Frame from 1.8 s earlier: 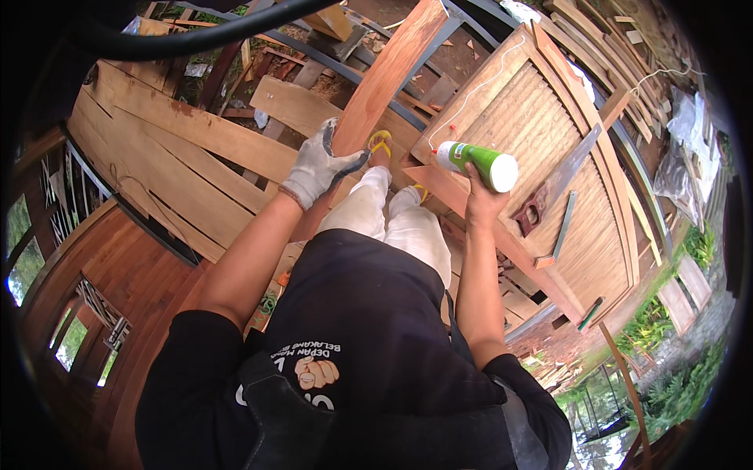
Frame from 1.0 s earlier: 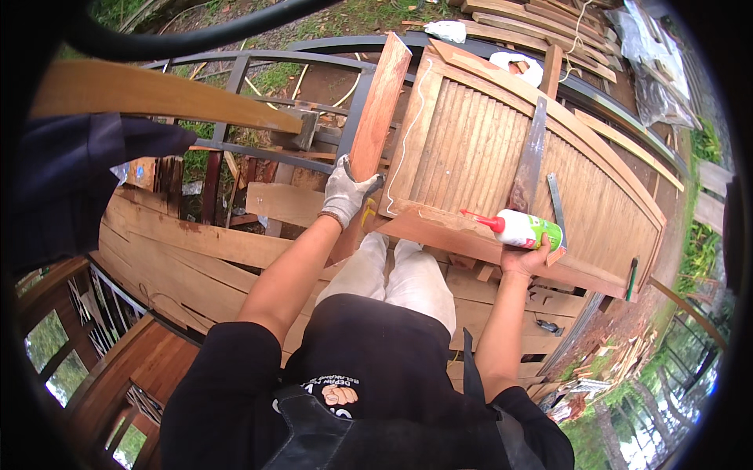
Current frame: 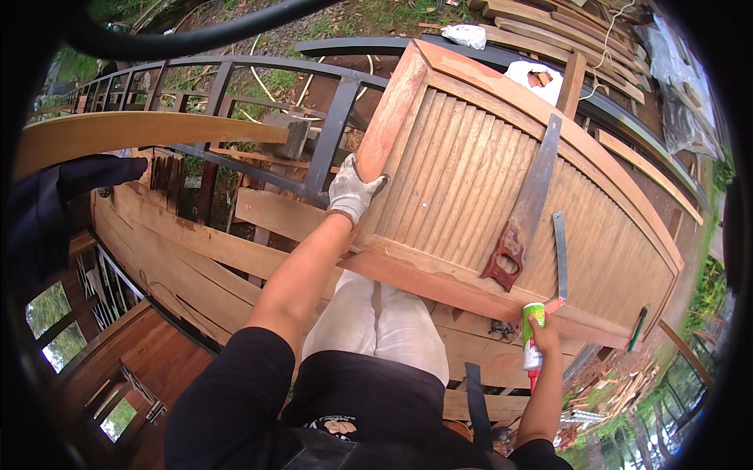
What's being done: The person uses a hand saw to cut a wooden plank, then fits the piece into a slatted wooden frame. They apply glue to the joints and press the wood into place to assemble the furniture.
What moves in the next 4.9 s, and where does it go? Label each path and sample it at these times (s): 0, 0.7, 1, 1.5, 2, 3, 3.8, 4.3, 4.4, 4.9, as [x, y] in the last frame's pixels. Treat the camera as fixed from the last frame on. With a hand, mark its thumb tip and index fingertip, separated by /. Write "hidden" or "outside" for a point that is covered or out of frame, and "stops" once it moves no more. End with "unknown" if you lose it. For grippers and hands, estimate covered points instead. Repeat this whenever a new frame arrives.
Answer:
green and white glue bottle with red nozzle: [533, 337] [537, 337] [537, 338] [535, 338] [533, 339] [538, 337] [540, 333] [544, 320] [548, 319] [538, 326]
reddish mitered wooden plank: [378, 139] [380, 155] [382, 159] [387, 152] [389, 139] [384, 160] [390, 163] [391, 158] [392, 157] [388, 172]
left hand: [385, 178]/[352, 154] [394, 178]/[359, 156] [396, 179]/[361, 156] [399, 179]/[362, 150] [408, 148]/[371, 126] [394, 133]/[380, 127] [402, 196]/[365, 159] [396, 216]/[365, 179] [395, 216]/[365, 180] [364, 192]/[365, 180]

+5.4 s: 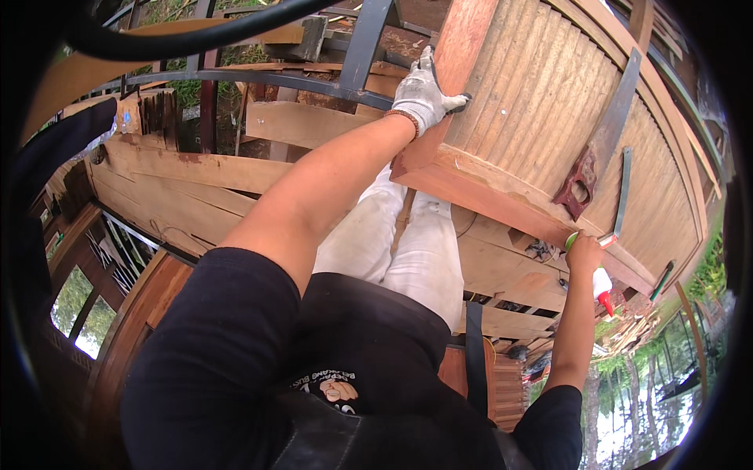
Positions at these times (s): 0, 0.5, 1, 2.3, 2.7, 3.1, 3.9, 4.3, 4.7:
green and white glue bottle with red nozzle: [593, 269] [592, 278] [462, 303] [455, 342] [470, 353] [488, 367] [540, 379] [565, 366] [593, 362]
reddish mitered wooden plank: [453, 68] [450, 55] [446, 39] hidden hidden hidden [505, 66] stops
left hand: [466, 102]/[422, 50] [458, 102]/[414, 51] [423, 104]/[402, 75] [573, 284]/[571, 279] [594, 323]/[591, 316] [583, 315]/[582, 310] [598, 319]/[595, 320] [599, 312]/[594, 312] [628, 315]/[625, 310]
right hand: [580, 244]/[583, 238] [574, 237]/[578, 236] [456, 313]/[472, 304] [453, 343]/[447, 339] [480, 354]/[468, 348] [494, 367]/[486, 364] [542, 377]/[538, 376] [564, 366]/[561, 364] [594, 361]/[592, 359]

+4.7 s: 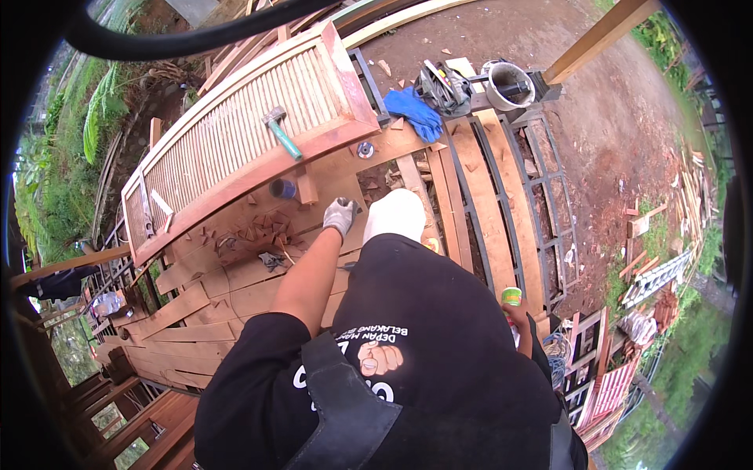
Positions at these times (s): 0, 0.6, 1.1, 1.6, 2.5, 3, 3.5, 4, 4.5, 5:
green and white glue bottle with red nozzle: [512, 308] [528, 258] [540, 210] [538, 174] [604, 45] [599, 43] [602, 42] [598, 41] [595, 37] [592, 39]
reddish mitered wooden plank: [348, 75] [342, 71] [344, 69] [354, 93] [499, 88] [515, 96] [512, 97] stops
left hand: [353, 202]/[347, 204] [364, 112]/[340, 113] [367, 93]/[339, 97] [364, 129]/[354, 130] [490, 127]/[485, 115] [501, 137]/[496, 124] [497, 141]/[493, 129] stops
right hand: [501, 306]/[508, 305] [518, 270]/[525, 274] [532, 218]/[536, 218] [526, 174]/[537, 172] [634, 54]/[614, 28] [613, 45]/[605, 26] [620, 44]/[612, 27] [616, 42]/[605, 27] [611, 39]/[600, 23] [602, 46]/[594, 20]

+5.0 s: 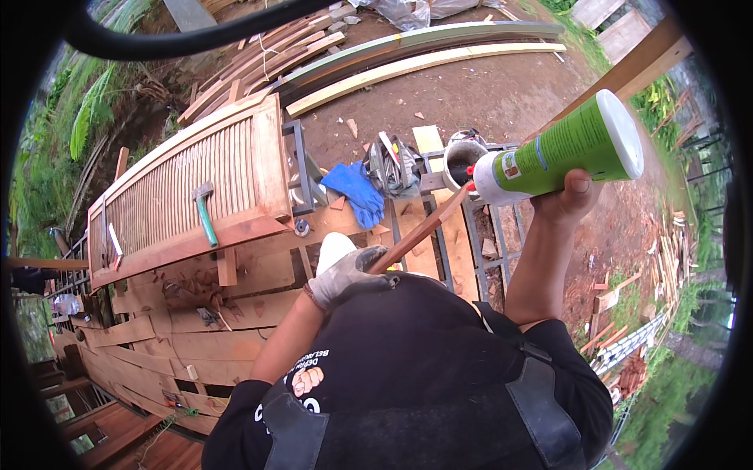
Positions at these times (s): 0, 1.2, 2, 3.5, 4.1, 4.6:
green and white glue bottle with red nozzle: [553, 154] [546, 153] [566, 149] [531, 196] [531, 202] [530, 208]
reddish mitered wooden plank: [414, 236] [392, 213] [271, 189] [373, 138] [371, 131] [365, 127]
left hand: [389, 283]/[392, 261] [388, 247]/[386, 235] [293, 199]/[293, 197] [357, 93]/[363, 111] [349, 82]/[359, 100] [340, 78]/[349, 96]
right hand: [565, 176]/[570, 113] [609, 179]/[568, 109] [631, 158]/[593, 118] [601, 267]/[566, 138] [587, 267]/[564, 148] [579, 263]/[557, 157]

